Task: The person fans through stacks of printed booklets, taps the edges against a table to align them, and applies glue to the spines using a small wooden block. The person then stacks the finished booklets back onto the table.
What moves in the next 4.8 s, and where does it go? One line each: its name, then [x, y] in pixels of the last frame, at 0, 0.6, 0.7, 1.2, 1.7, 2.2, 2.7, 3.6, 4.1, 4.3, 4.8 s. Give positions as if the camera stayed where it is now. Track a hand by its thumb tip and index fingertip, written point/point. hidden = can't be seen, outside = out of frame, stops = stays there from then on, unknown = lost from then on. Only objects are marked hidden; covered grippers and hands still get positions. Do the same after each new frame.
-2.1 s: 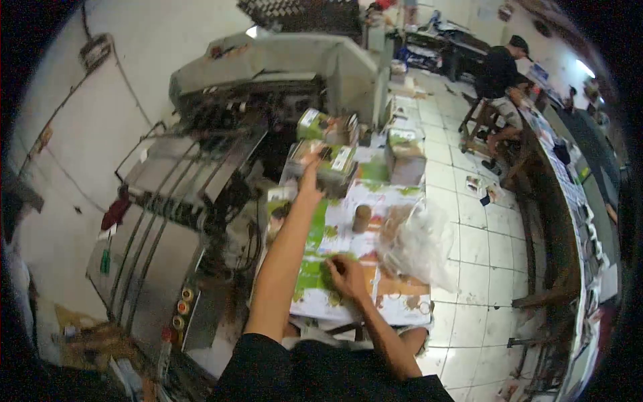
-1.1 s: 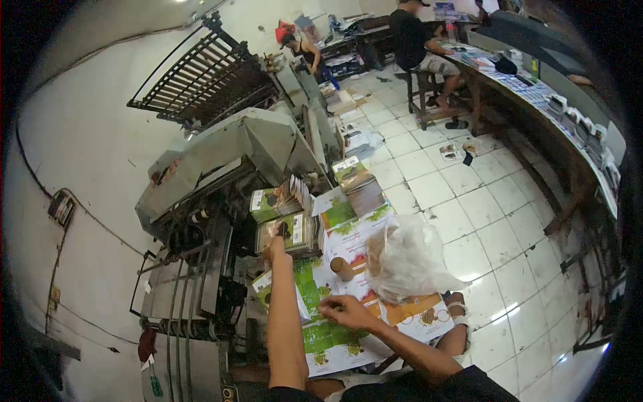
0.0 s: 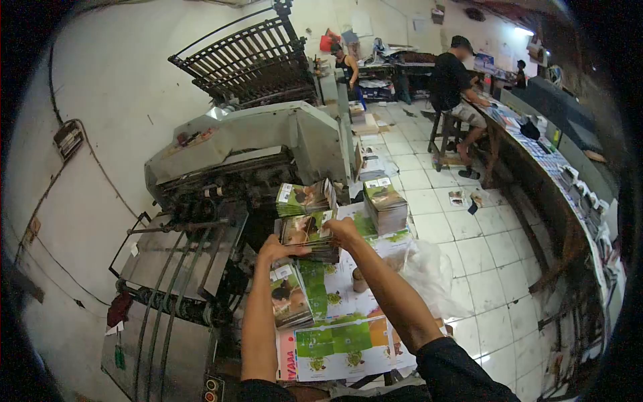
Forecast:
bunch of green printed booklets: [305, 230] [314, 231] [319, 232] [351, 206] [356, 330] [347, 346] [347, 348] [357, 356] [365, 355] [366, 351] [369, 348]
left hand: [303, 249]/[289, 243] [304, 258]/[284, 228] [309, 259]/[290, 231] [300, 253]/[292, 234] [328, 327]/[324, 312] [340, 368]/[325, 346] [311, 357]/[313, 343] [354, 365]/[346, 345] [368, 357]/[354, 347] [366, 355]/[351, 346] outside
right hand: [324, 222]/[329, 225] [333, 225]/[337, 225] [337, 221]/[337, 223] [370, 193]/[378, 197] [389, 331]/[395, 307] [373, 363]/[384, 316] [345, 377]/[318, 347] [371, 358]/[370, 324] [384, 364]/[383, 328] [383, 362]/[381, 327] [377, 365]/[377, 329]

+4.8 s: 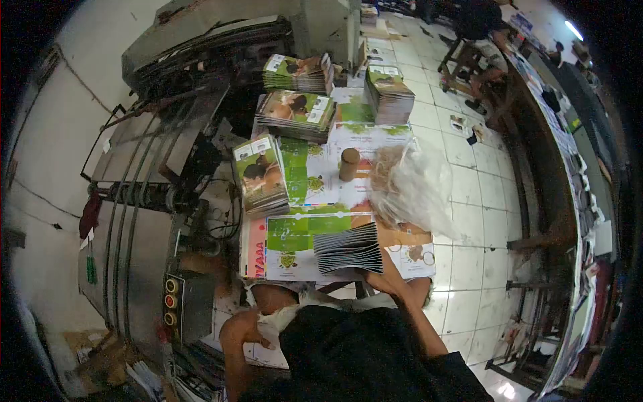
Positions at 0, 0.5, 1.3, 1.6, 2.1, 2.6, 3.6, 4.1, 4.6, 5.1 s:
bunch of green printed booklets: [349, 249] [345, 251] [347, 259] [350, 258] [353, 256] [356, 252] [344, 258] [336, 255] [328, 238] [328, 230]
left hand: [260, 342]/[257, 307] [340, 274]/[327, 250] [338, 289]/[317, 255] [350, 287]/[324, 245] [352, 291]/[319, 235] [351, 286]/[320, 233] [346, 276]/[330, 262] [341, 257]/[330, 252] [337, 245]/[328, 240] [324, 229]/[323, 229]
right hand: [356, 272]/[360, 227] [355, 271]/[369, 229] [397, 279]/[399, 221] [396, 255]/[377, 246] [413, 244]/[388, 237] [390, 256]/[377, 219] [390, 232]/[373, 213] [358, 271]/[358, 232] [350, 265]/[363, 229] [347, 239]/[357, 218]

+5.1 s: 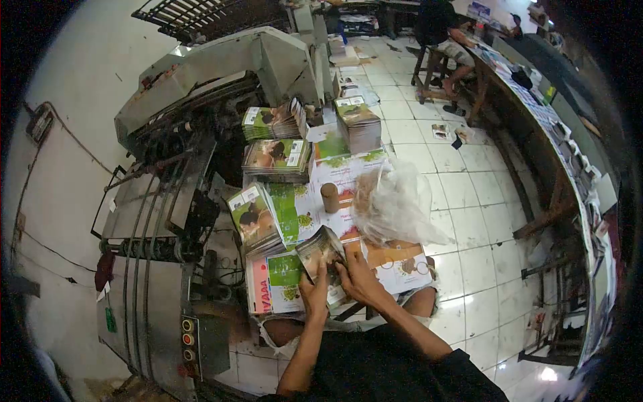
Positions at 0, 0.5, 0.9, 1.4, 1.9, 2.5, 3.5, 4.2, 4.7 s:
bunch of green printed booklets: [323, 260] [320, 262] [330, 262] stops
small cylindrical wooden block: [330, 197] [330, 197] [330, 197] [327, 193] [326, 197] [326, 203] [350, 278] [361, 275] [345, 243]
left hand: [317, 259]/[317, 260] [313, 263]/[314, 264] [330, 254]/[319, 233] [324, 257]/[317, 238] [321, 259]/[314, 237] [322, 259]/[317, 237] [328, 263]/[318, 238] [332, 258]/[329, 235] [338, 260]/[328, 237]
right hand: [338, 265]/[345, 244] [334, 266]/[348, 239] [337, 266]/[346, 240] [320, 204]/[321, 182] [348, 282]/[329, 259] [321, 210]/[320, 193] [342, 270]/[345, 277] [349, 270]/[360, 276] [342, 225]/[350, 236]

